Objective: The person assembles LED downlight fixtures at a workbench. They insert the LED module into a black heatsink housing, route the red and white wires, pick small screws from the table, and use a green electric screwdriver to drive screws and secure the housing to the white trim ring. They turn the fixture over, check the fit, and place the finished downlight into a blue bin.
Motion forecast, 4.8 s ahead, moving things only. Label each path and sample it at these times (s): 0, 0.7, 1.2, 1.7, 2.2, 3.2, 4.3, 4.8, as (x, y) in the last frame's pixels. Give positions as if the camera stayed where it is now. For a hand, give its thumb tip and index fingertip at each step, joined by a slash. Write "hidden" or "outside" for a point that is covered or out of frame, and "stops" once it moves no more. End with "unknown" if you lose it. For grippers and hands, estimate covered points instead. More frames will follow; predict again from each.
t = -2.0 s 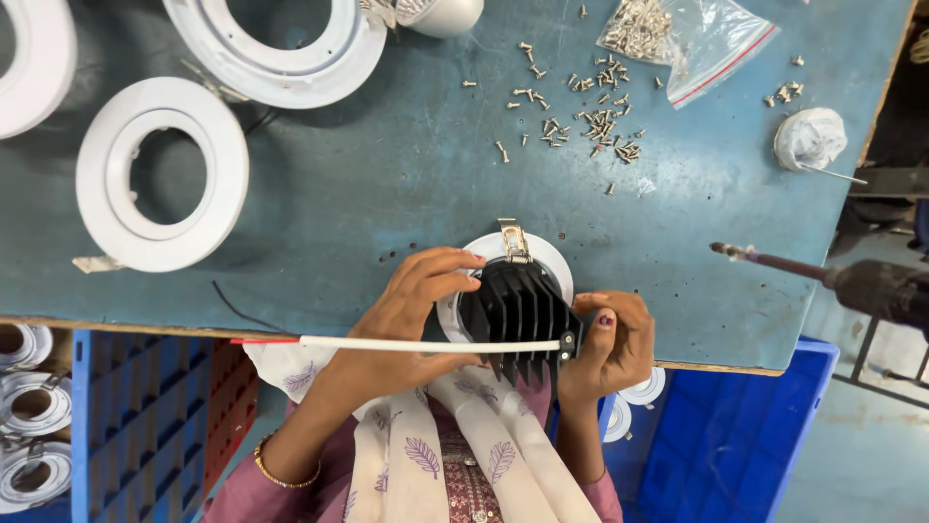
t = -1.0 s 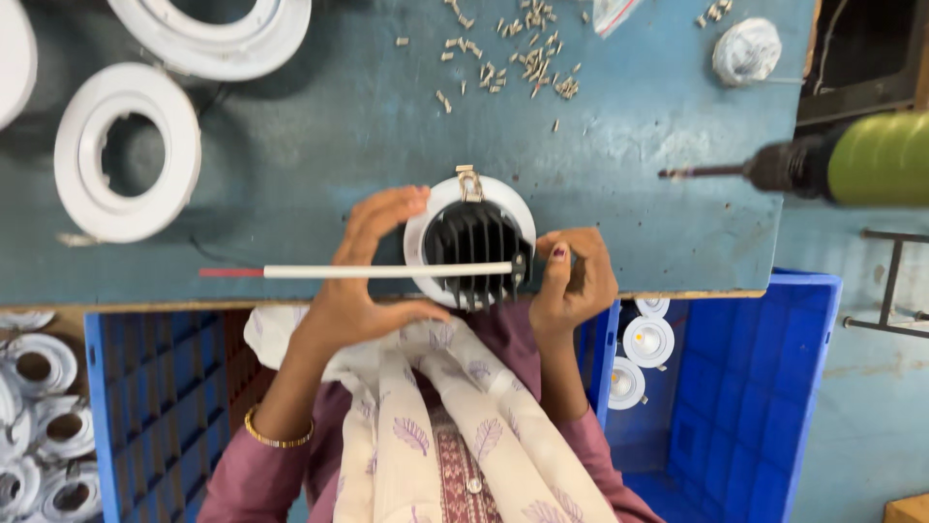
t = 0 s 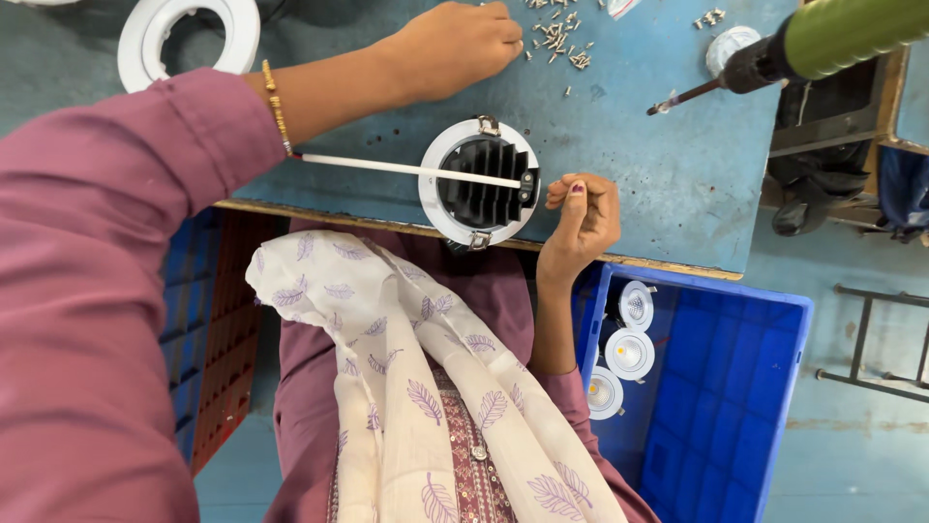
black finned heatsink with wire: (485, 180) (485, 180) (485, 180) (485, 180) (485, 180) (517, 218) hidden hidden
green electric screwdriver: (827, 39) (827, 39) (880, 113) outside (926, 224) (760, 310) (685, 280) (662, 286)
small silver screw: hidden hidden hidden (578, 187) (572, 207) (544, 230) hidden hidden
left hand: (479, 61)/(499, 50) (548, 36)/(561, 27) (573, 198)/(565, 173) (571, 209)/(563, 190) (565, 225)/(562, 208) (603, 159)/(561, 148) (577, 163)/(538, 175) (575, 161)/(540, 173)
right hand: (581, 185)/(568, 182) outside/(906, 107) outside outside outside outside/(922, 299) (885, 423)/(814, 270) (839, 441)/(772, 291)

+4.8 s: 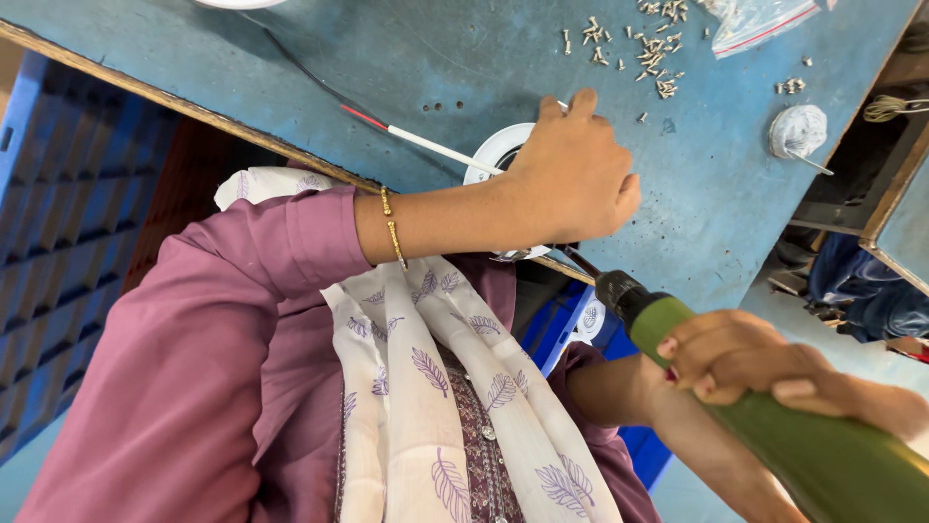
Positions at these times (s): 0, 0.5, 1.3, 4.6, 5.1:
black finned heatsink with wire: hidden (574, 263) (574, 263) (574, 222) (585, 188)
green electric screwdriver: (740, 389) (846, 370) (871, 411) hidden hidden
left hand: (626, 184)/(582, 181) (675, 198)/(625, 129) (619, 50)/(622, 37) (567, 257)/(564, 157) (589, 236)/(574, 129)
right hand: outside/(806, 398) outside outside/(928, 412) unknown

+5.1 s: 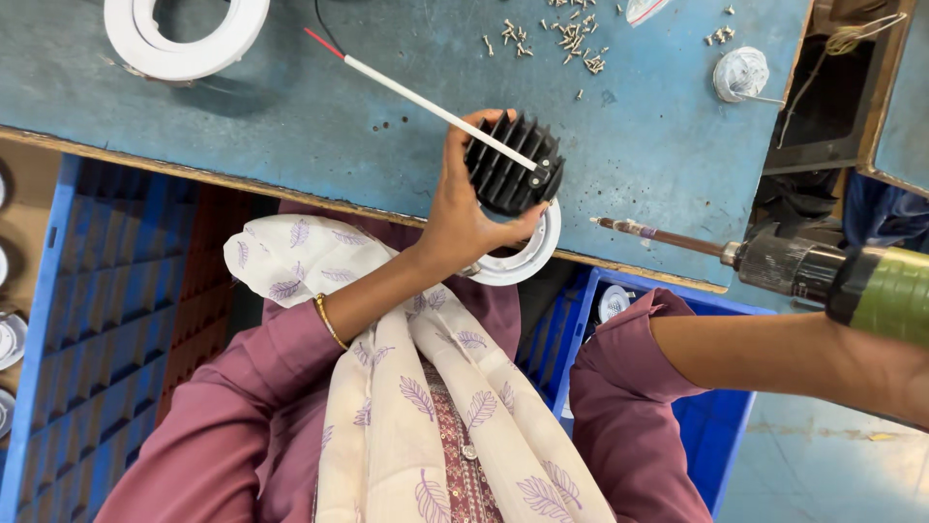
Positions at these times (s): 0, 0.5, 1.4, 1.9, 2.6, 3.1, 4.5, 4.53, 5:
black finned heatsink with wire: (512, 164) (514, 166) (515, 169) (512, 167) (514, 160) (498, 156) (491, 176) (490, 177) (482, 179)
white trim ring with spring clips: (507, 232) (507, 232) (507, 232) (507, 232) (507, 232) (505, 221) (481, 171) stops
green electric screwdriver: hidden hidden (822, 212) (848, 173) (857, 134) stops
small silver screw: hidden hidden (636, 210) (647, 184) (655, 164) stops
left hand: (542, 214)/(496, 117) (542, 213)/(497, 119) (541, 213)/(494, 118) (539, 211)/(490, 115) (542, 205)/(496, 110) (529, 195)/(477, 109) (507, 232)/(484, 124) (503, 230)/(484, 122) (481, 233)/(488, 135)

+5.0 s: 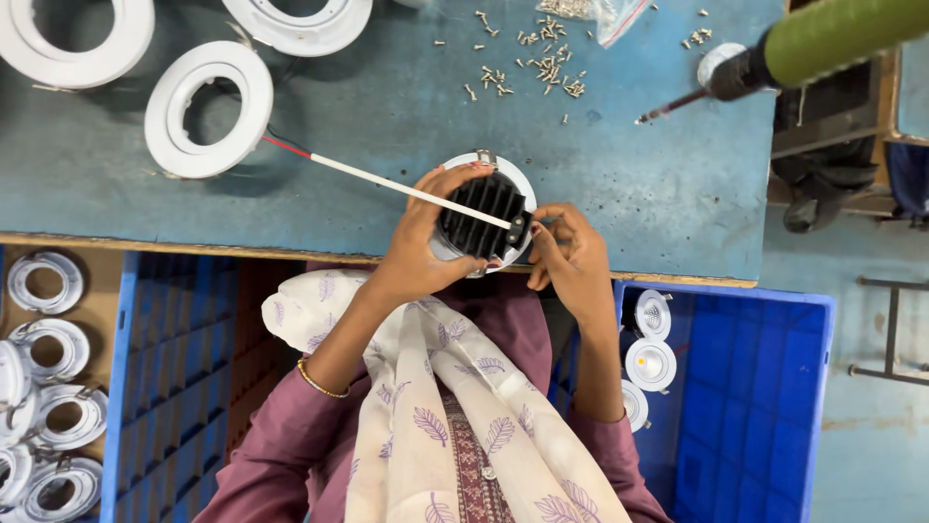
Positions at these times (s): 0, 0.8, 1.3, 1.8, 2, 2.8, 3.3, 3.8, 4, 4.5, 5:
black finned heatsink with wire: (482, 215) (476, 217) (481, 217) (483, 221) (473, 204) (384, 141) stops
green electric screwdriver: (824, 39) (824, 39) (824, 39) (824, 39) (824, 39) (824, 39) (839, 125) (775, 103) (785, 99) (819, 104) (741, 291)
small silver screw: (639, 121) (639, 121) (639, 121) (639, 121) (639, 121) (639, 121) (625, 185) (559, 170) (558, 163) (574, 155) (511, 249)
left hand: (489, 265)/(480, 174) (497, 264)/(472, 173) (494, 266)/(479, 174) (493, 263)/(478, 177) (488, 252)/(458, 158) (432, 170)/(358, 97) (412, 171)/(334, 111) (493, 224)/(487, 184) (563, 191)/(560, 135) (546, 118)/(548, 79) (518, 291)/(496, 162)
right hand: (538, 229)/(534, 218) (536, 228)/(531, 217) (537, 231)/(533, 219) (536, 228)/(531, 219) (536, 227)/(532, 219) (770, 174)/(771, 154) outside/(889, 67) outside/(835, 81) outside/(849, 80) outside/(922, 68) outside/(808, 245)

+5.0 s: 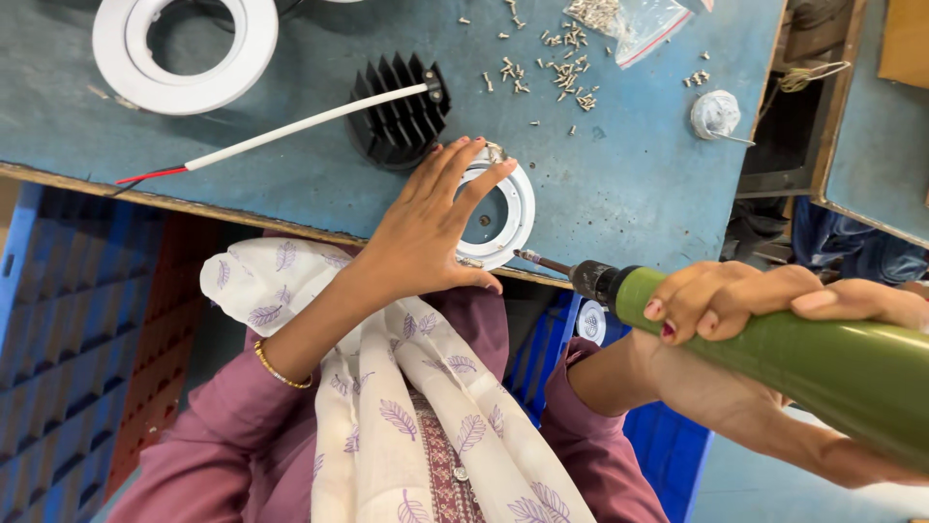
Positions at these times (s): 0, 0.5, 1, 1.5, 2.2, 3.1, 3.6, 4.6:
black finned heatsink with wire: (399, 110) (399, 110) (399, 110) (399, 110) (399, 110) (394, 95) (503, 206) (493, 215)
green electric screwdriver: (755, 334) (711, 313) (674, 330) (686, 341) (667, 329) (741, 352) (780, 363) (774, 363)
small silver screw: (517, 253) (493, 247) (482, 245) (486, 248) (474, 251) (508, 282) (532, 288) (531, 289)
left hand: (503, 292)/(509, 159) (495, 265)/(501, 174) (494, 270)/(497, 177) (494, 266)/(494, 180) (494, 260)/(491, 181) (433, 149)/(390, 30) (511, 256)/(518, 159) (479, 264)/(524, 174)
right hand: (915, 505)/(805, 298) (894, 485)/(784, 269) (761, 361)/(805, 313) (768, 359)/(813, 301) (782, 327)/(817, 273) (923, 346)/(831, 337) (925, 359)/(831, 349) (916, 356)/(874, 307)

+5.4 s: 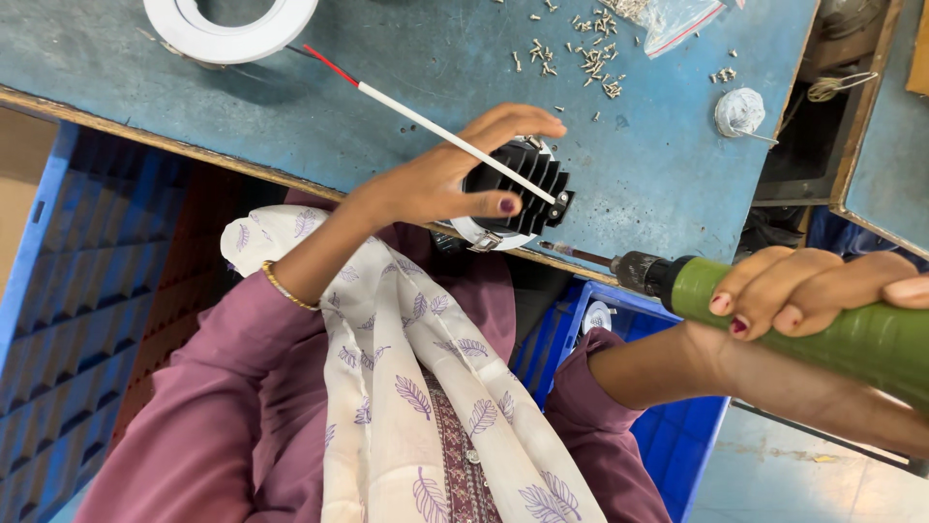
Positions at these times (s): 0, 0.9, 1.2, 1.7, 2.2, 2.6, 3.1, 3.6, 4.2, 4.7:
green electric screwdriver: (777, 315) (757, 335) (747, 333) (727, 361) (765, 314) (849, 168) (870, 106) (876, 242) (879, 262) (740, 355)
small silver screw: hidden hidden hidden hidden hidden hidden hidden (560, 194) (552, 218) (490, 231)
left hand: (517, 219)/(559, 137) (545, 183)/(564, 186) (543, 184)/(560, 187) (544, 186)/(557, 188) (539, 182)/(556, 181) (506, 227)/(509, 111) (477, 220)/(475, 204) (566, 215)/(560, 188) (543, 225)/(550, 211) (588, 166)/(583, 131)
right hand: outside/(886, 280) (919, 508)/(850, 281) (890, 506)/(798, 288) (824, 512)/(789, 337) (897, 462)/(823, 281) outside outside/(923, 55) outside outside (879, 461)/(826, 374)

